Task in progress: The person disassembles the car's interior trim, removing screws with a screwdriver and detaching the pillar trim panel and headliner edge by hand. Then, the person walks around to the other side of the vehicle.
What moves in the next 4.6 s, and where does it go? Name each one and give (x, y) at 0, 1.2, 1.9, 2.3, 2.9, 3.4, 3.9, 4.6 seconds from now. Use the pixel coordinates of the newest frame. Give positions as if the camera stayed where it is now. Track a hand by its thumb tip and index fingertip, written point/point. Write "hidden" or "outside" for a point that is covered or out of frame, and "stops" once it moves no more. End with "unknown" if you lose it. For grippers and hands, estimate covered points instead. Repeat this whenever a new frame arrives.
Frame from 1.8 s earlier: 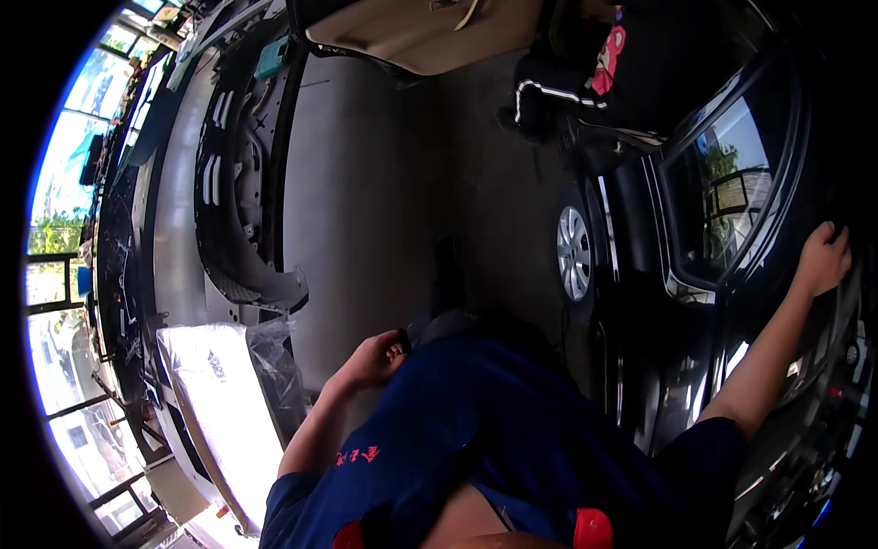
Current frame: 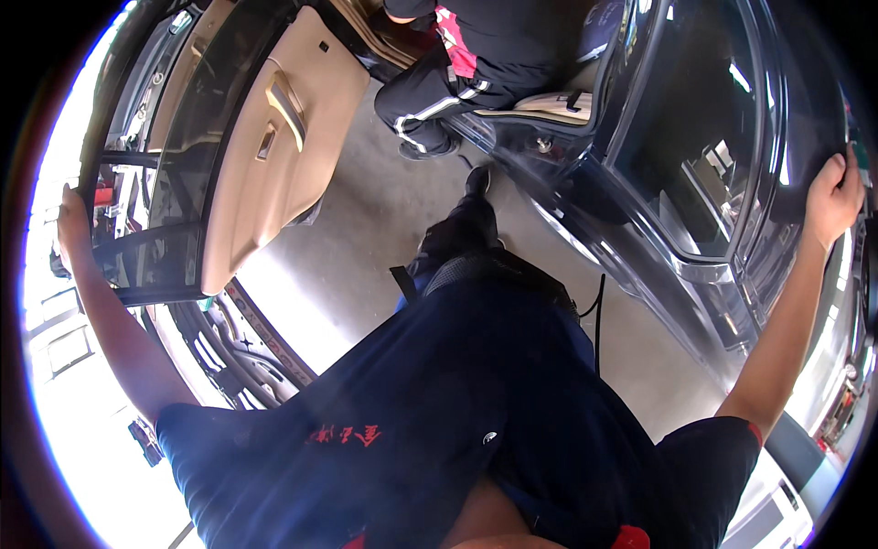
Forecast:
left hand: (72, 185)/(71, 192) (84, 163)/(92, 180) (82, 167)/(88, 183) (83, 173)/(89, 183) (81, 177)/(87, 184) (81, 179)/(88, 186) (82, 176)/(89, 183) (86, 159)/(94, 169)

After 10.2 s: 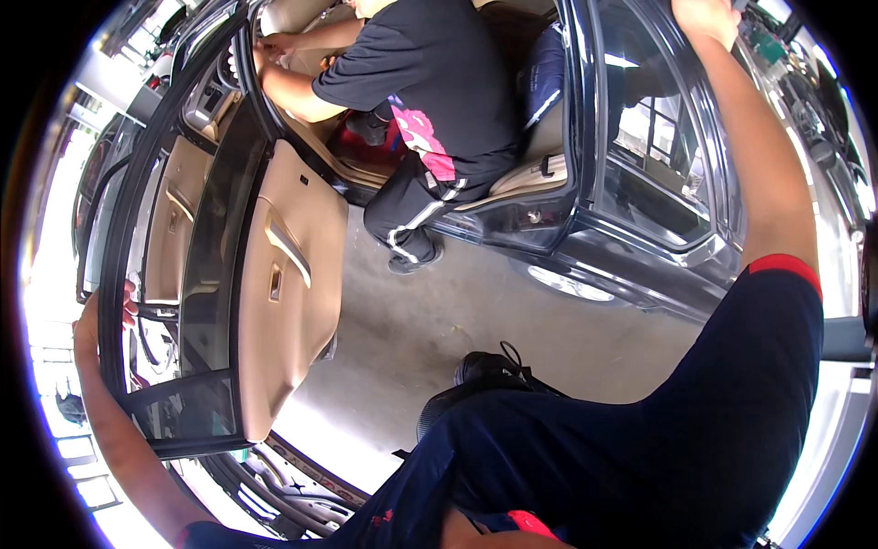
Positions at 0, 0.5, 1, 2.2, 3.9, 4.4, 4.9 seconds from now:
left hand: (120, 289)/(127, 290) (70, 280)/(71, 274) (365, 381)/(368, 380) (454, 412)/(441, 412) (132, 263)/(140, 268) (128, 267)/(135, 276) (126, 267)/(133, 274)

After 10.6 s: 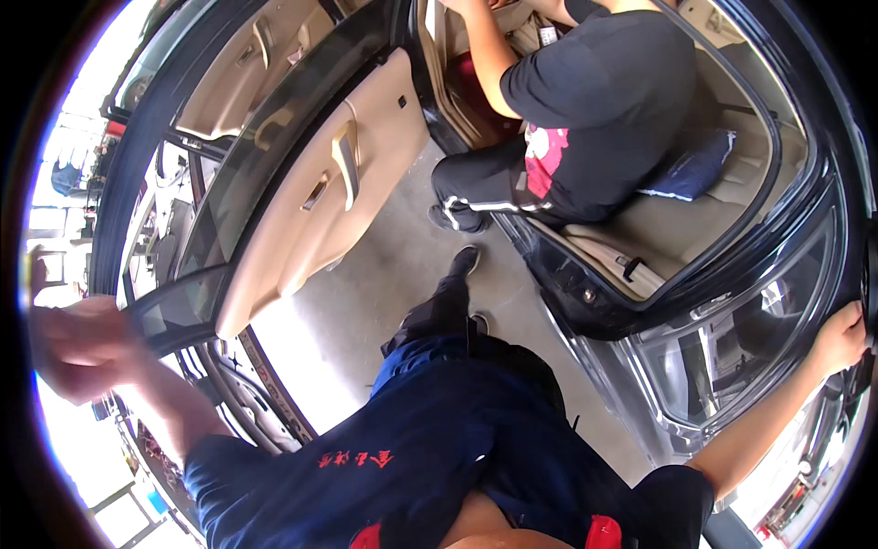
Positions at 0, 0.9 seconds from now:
left hand: (194, 201)/(182, 169) (463, 146)/(470, 130)
right hand: (862, 307)/(866, 303) (851, 369)/(858, 355)

